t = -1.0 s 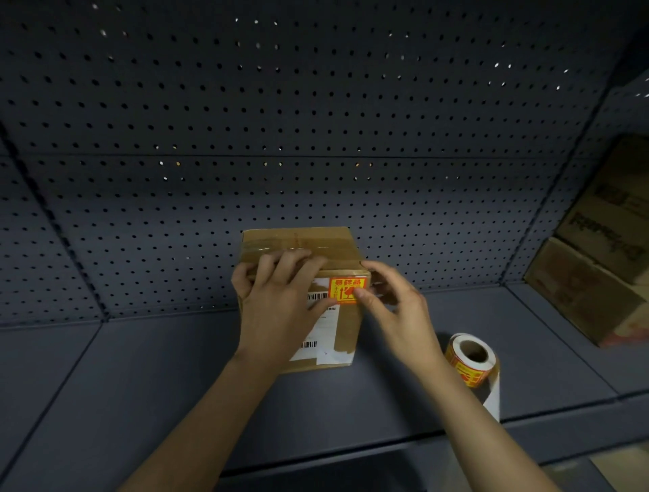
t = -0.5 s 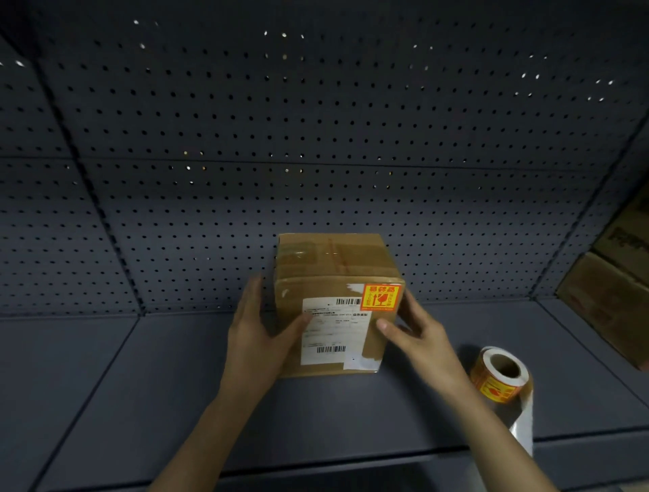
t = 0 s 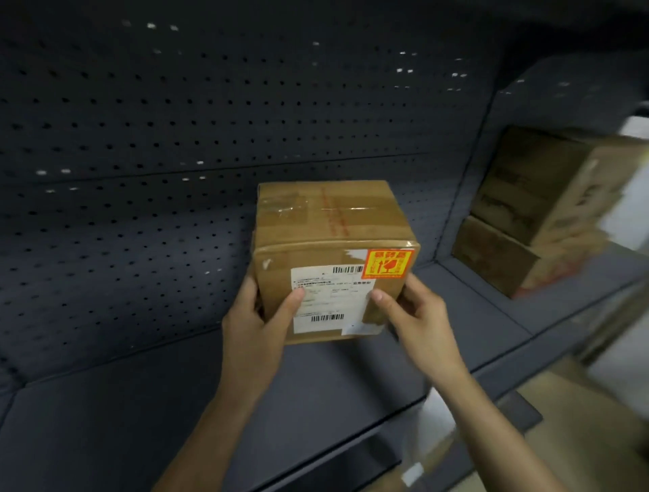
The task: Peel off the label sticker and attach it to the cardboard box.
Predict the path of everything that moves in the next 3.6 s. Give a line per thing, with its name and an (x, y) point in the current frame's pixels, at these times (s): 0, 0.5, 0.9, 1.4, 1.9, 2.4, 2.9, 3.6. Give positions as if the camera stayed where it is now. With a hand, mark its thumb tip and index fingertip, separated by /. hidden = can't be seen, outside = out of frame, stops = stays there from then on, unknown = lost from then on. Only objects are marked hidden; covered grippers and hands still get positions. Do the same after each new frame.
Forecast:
small taped cardboard box with labels: (333, 264) outside outside outside outside outside outside outside
left hand: (300, 294)/(287, 269) (595, 348)/(580, 326) outside outside outside outside outside/(643, 200) outside/(630, 217)
right hand: (377, 293)/(372, 274) outside outside outside outside outside outside outside/(648, 217)

